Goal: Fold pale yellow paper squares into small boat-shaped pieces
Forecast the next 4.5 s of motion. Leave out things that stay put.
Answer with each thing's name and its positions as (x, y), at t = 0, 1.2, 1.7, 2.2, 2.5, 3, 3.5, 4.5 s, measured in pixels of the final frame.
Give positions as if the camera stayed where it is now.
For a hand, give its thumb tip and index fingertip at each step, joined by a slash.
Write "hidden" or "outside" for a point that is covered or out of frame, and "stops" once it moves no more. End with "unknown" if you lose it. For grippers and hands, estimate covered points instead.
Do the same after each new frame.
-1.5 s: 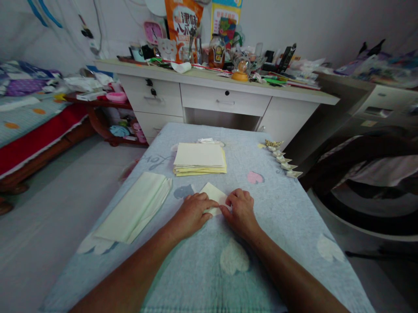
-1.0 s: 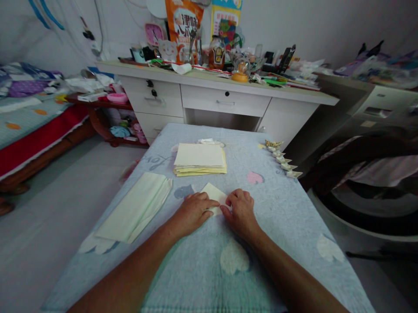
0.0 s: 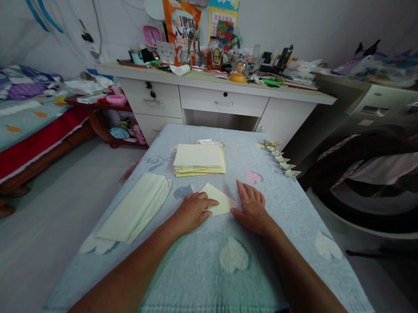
pale yellow folded paper sheet: (216, 200) (216, 199) (216, 198) (218, 188) (220, 200) (217, 212) (215, 216) (213, 219)
left hand: (211, 213)/(220, 204) (209, 215)/(219, 202) (210, 211)/(207, 175) (211, 193)/(202, 177) (212, 198)/(208, 180) (211, 202)/(211, 182) (212, 200)/(213, 194) (212, 206)/(213, 202)
right hand: (235, 208)/(238, 182) (225, 207)/(229, 194) (229, 204)/(229, 201) (228, 201)/(233, 202) (233, 200)/(233, 189) (229, 204)/(227, 194) (229, 203)/(227, 202) (226, 213)/(219, 213)

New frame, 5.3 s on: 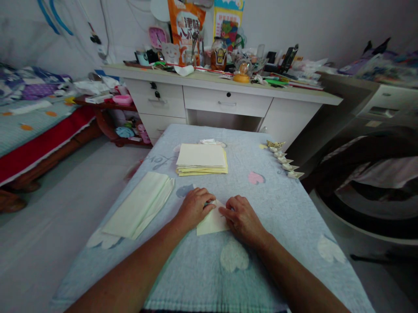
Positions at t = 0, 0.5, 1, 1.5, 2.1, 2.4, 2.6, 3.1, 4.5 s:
pale yellow folded paper sheet: (214, 219) (213, 218) (214, 219) (214, 219) (215, 219) (216, 219) (218, 219) (219, 220) (224, 206)
left hand: (214, 206)/(216, 202) (214, 206)/(219, 201) (214, 206)/(219, 201) (215, 206)/(219, 203) (217, 209)/(220, 202) (216, 209)/(220, 203) (215, 210)/(219, 203) (216, 209)/(220, 203) (214, 196)/(211, 198)
right hand: (228, 217)/(222, 216) (226, 221)/(223, 218) (227, 219)/(220, 216) (227, 220)/(217, 212) (229, 220)/(217, 212) (233, 221)/(221, 213) (241, 223)/(228, 217) (246, 225)/(237, 219) (235, 199)/(239, 188)

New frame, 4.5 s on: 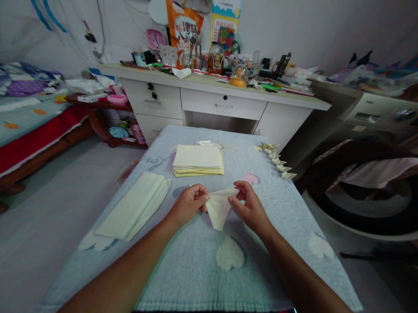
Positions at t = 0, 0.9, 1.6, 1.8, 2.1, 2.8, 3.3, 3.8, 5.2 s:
pale yellow folded paper sheet: (219, 206) (220, 208) (213, 213) (215, 210) (219, 208) stops
left hand: (210, 196)/(207, 198) (211, 196)/(211, 197) (211, 194)/(210, 188) (211, 194)/(212, 187) (215, 205)/(216, 199) (214, 223)/(219, 207) (213, 220)/(219, 209) (213, 219)/(218, 210) (211, 217)/(216, 210)
right hand: (231, 199)/(234, 188) (231, 201)/(232, 186) (230, 208)/(226, 207) (233, 207)/(227, 205) (233, 207)/(227, 204) (225, 220)/(219, 207) stops

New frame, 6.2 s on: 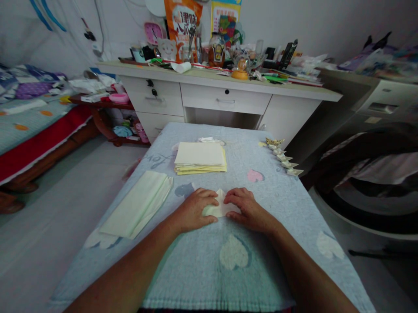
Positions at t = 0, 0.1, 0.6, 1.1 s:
left hand: (215, 221)/(220, 208) (215, 221)/(220, 208) (215, 217)/(220, 208) (210, 212)/(219, 210)
right hand: (227, 216)/(224, 205) (227, 215)/(224, 205) (227, 214)/(224, 206) (227, 205)/(225, 209)

